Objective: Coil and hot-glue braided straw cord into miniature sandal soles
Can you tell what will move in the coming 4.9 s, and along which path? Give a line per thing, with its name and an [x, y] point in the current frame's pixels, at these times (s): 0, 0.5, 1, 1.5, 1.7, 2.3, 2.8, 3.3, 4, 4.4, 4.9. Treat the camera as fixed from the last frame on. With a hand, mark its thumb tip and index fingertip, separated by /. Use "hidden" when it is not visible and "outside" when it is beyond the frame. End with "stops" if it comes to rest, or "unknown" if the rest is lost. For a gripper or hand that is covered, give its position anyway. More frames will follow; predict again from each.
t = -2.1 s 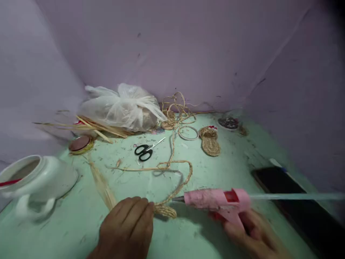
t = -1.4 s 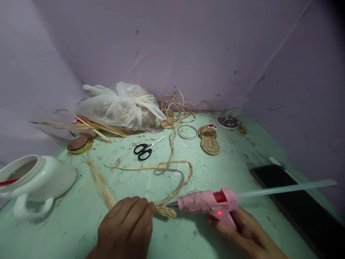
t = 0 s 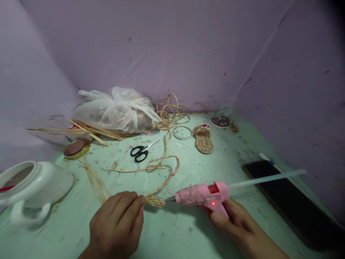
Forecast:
pink hot glue gun: [207, 196] [206, 195] [204, 196] [203, 199] [203, 200] [200, 204] [200, 205] [197, 208] [199, 207] [213, 191] [196, 168]
coiled straw sandal sole: [153, 201] [152, 200] [150, 205] [154, 203] [153, 203] [155, 201] [155, 200] [155, 201] [155, 200] [146, 203] [141, 220]
left hand: [139, 201]/[143, 199] [139, 203]/[143, 200] [144, 211]/[145, 215] [152, 211]/[149, 216] [153, 209]/[150, 216] [156, 210]/[152, 215] [155, 210]/[152, 213] [155, 209]/[152, 213] [156, 209]/[153, 213] [144, 207]/[146, 208] [123, 223]/[128, 230]
right hand: [209, 210]/[201, 206] [208, 211]/[198, 201] [206, 211]/[196, 199] [206, 214]/[200, 214] [204, 216]/[201, 218] [203, 220]/[201, 221] [204, 222]/[200, 222] [202, 225]/[199, 227] [202, 223]/[203, 234] [212, 208]/[209, 213] [202, 186]/[200, 181]

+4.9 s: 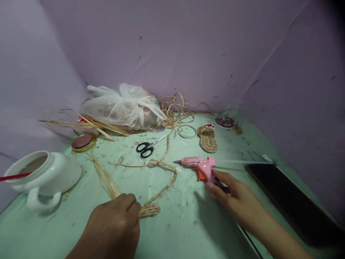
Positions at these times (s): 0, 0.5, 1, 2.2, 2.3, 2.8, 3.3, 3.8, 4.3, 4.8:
coiled straw sandal sole: [148, 211] [151, 205] [153, 198] [148, 189] [148, 191] [153, 192] [159, 213] [158, 208] [154, 218] [144, 220]
braided straw cord: [174, 172] [167, 161] [171, 164] [182, 162] [182, 163] [182, 167] [181, 164] [178, 162] [169, 155] [164, 163]
left hand: [132, 212]/[136, 219] [136, 208]/[142, 212] [137, 205]/[143, 203] [140, 197]/[142, 199] [142, 198]/[144, 201] [151, 200]/[150, 205] [146, 197]/[148, 196] [151, 206]/[156, 193] [149, 203]/[153, 196] [152, 189]/[157, 191]
right hand: [207, 181]/[205, 177] [177, 196]/[156, 193] [174, 192]/[168, 199] [167, 195]/[158, 194] [167, 195]/[161, 195] [165, 198]/[159, 195] [168, 199]/[156, 197] [170, 200]/[157, 195] [177, 147]/[171, 149] [165, 150]/[159, 153]

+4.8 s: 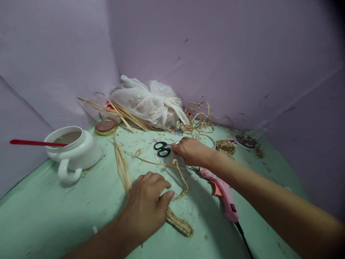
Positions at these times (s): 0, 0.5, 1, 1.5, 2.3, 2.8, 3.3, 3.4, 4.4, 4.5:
coiled straw sandal sole: [177, 222] [177, 221] [177, 221] [175, 206] [179, 185] [182, 205] [179, 214] [178, 217] [175, 220] [176, 219]
braided straw cord: [177, 166] [177, 157] [193, 159] [190, 172] [214, 177] [204, 178] [202, 176] [212, 174] [219, 179] [220, 179]
left hand: [171, 190]/[174, 193] [185, 171]/[184, 171] [182, 182]/[183, 191] [165, 181]/[175, 182] [174, 190]/[166, 196] [174, 218]/[169, 231] [166, 219]/[173, 203] [164, 222]/[169, 204] [165, 224]/[165, 220] [165, 224]/[165, 220]
right hand: [183, 154]/[177, 156] [181, 145]/[175, 145] [212, 135]/[204, 142] [212, 196]/[192, 187] [193, 212]/[180, 205] [189, 207]/[183, 210] [183, 208]/[177, 209] [185, 212]/[179, 206] [191, 233]/[175, 213] [190, 228]/[175, 214]

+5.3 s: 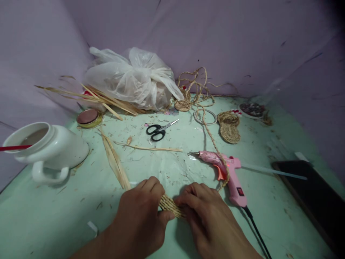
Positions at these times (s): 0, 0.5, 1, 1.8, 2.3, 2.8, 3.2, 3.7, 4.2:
coiled straw sandal sole: [170, 206] [169, 205] [168, 205] [169, 206] [172, 210] [184, 212] [187, 215] [181, 216] [176, 211]
left hand: [165, 209]/[163, 203] [165, 207]/[162, 202] [150, 194]/[154, 180] [155, 179]/[156, 179] [157, 207]/[165, 208] [175, 216]/[179, 213] [178, 220]/[176, 219] [168, 217]/[186, 191] [167, 218]/[174, 203]
right hand: [187, 214]/[173, 210] [185, 217]/[177, 219] [185, 225]/[176, 218] [188, 222]/[181, 218] [192, 221]/[182, 212] [198, 219]/[195, 214] [203, 216]/[196, 208] [202, 205]/[199, 205] [196, 219]/[192, 214]

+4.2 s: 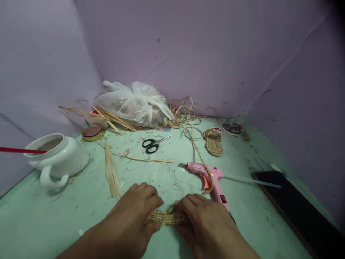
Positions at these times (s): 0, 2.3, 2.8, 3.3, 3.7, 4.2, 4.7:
pink hot glue gun: [210, 174] hidden [231, 196] [231, 197] [233, 204] [226, 218] [218, 214]
coiled straw sandal sole: [166, 217] [163, 209] [155, 188] [156, 192] [171, 215] [175, 220] [176, 221]
braided straw cord: [202, 160] [209, 172] stops
left hand: [156, 223]/[164, 209] [144, 203]/[153, 205] [145, 189]/[149, 194] [150, 200]/[149, 200] [151, 211]/[163, 205] [155, 207]/[167, 202] [156, 207]/[167, 202]

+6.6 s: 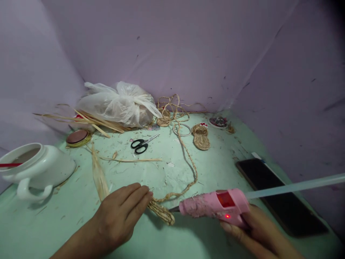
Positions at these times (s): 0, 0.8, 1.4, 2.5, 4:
pink hot glue gun: hidden [221, 205] [221, 203] [216, 204] [197, 155]
coiled straw sandal sole: [161, 212] [156, 204] [155, 199] [155, 198] hidden
left hand: [134, 206]/[151, 196] [132, 198]/[148, 190] [140, 196]/[150, 189] [140, 197]/[151, 188] unknown

